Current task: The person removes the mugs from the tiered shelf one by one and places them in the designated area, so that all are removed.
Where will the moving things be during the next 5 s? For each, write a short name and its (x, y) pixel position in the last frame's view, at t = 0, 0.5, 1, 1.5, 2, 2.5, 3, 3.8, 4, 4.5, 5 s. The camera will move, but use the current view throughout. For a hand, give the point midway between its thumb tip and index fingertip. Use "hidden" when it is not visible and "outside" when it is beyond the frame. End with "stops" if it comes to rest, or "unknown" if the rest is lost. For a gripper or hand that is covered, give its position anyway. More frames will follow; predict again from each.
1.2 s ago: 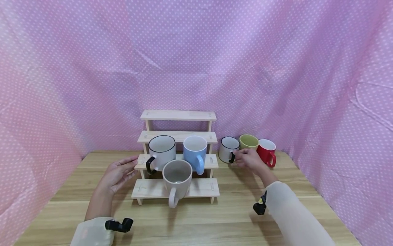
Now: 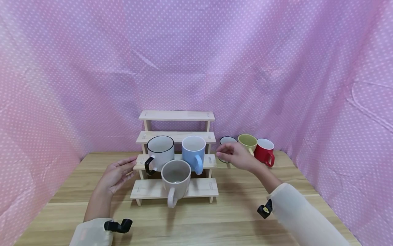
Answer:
light blue mug: (193, 152) (193, 152) (193, 153) (197, 152) (203, 153) (223, 153) (246, 152) (275, 161) (278, 163) (286, 167) (281, 170)
right hand: (216, 156) (202, 163) (195, 167) (205, 160) (216, 158) (237, 159) (260, 161) (285, 172) (289, 173) (296, 177) (291, 179)

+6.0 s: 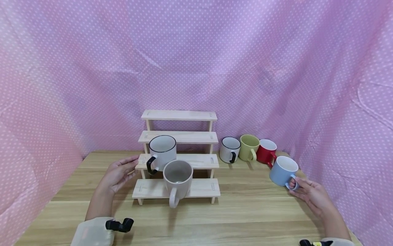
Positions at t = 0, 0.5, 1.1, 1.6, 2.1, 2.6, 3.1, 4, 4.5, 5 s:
right hand: (294, 183) (297, 178) (275, 169) (250, 167) (229, 168) (212, 167) (196, 162) (156, 167) (148, 170) (141, 170)

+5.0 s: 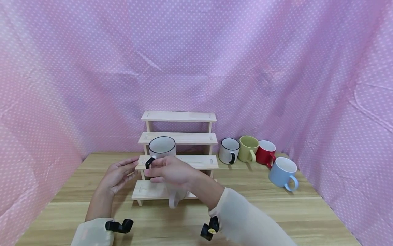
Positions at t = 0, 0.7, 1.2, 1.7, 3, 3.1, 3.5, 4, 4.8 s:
large white mug with black rim and handle: (162, 150) (160, 151) (157, 152) (159, 149) (173, 130) (177, 128) (197, 122) (228, 124) (264, 145)
right hand: (141, 171) (135, 171) (135, 168) (140, 158) (165, 141) (170, 139) (192, 132) (227, 134) (266, 157)

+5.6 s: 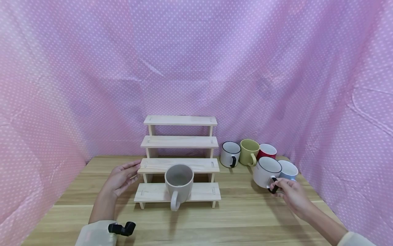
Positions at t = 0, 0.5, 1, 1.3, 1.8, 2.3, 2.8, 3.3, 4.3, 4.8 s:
right hand: (274, 186) (270, 188) (270, 187) (270, 188) (271, 178) (246, 170) (223, 179) (199, 196) (174, 214) (178, 210)

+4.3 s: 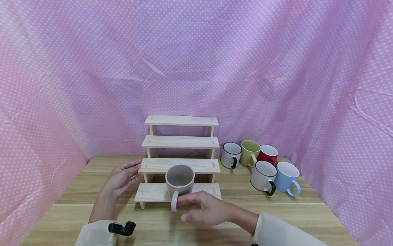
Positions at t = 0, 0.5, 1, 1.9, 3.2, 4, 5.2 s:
beige mug: (180, 184) (180, 182) (179, 182) (177, 182) (187, 180) (218, 168) (246, 173)
right hand: (175, 214) (179, 210) (181, 206) (183, 201) (207, 189) (239, 179) (259, 187)

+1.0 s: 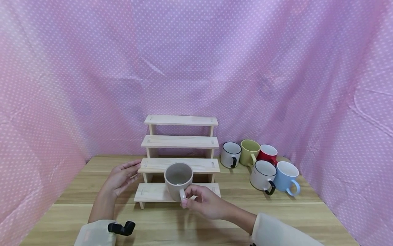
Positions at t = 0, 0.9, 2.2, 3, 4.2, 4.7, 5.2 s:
beige mug: (179, 182) (177, 182) (186, 180) (218, 167) (246, 173) (243, 178) (243, 177)
right hand: (180, 206) (183, 201) (207, 189) (239, 179) (259, 186) (251, 190) (249, 191)

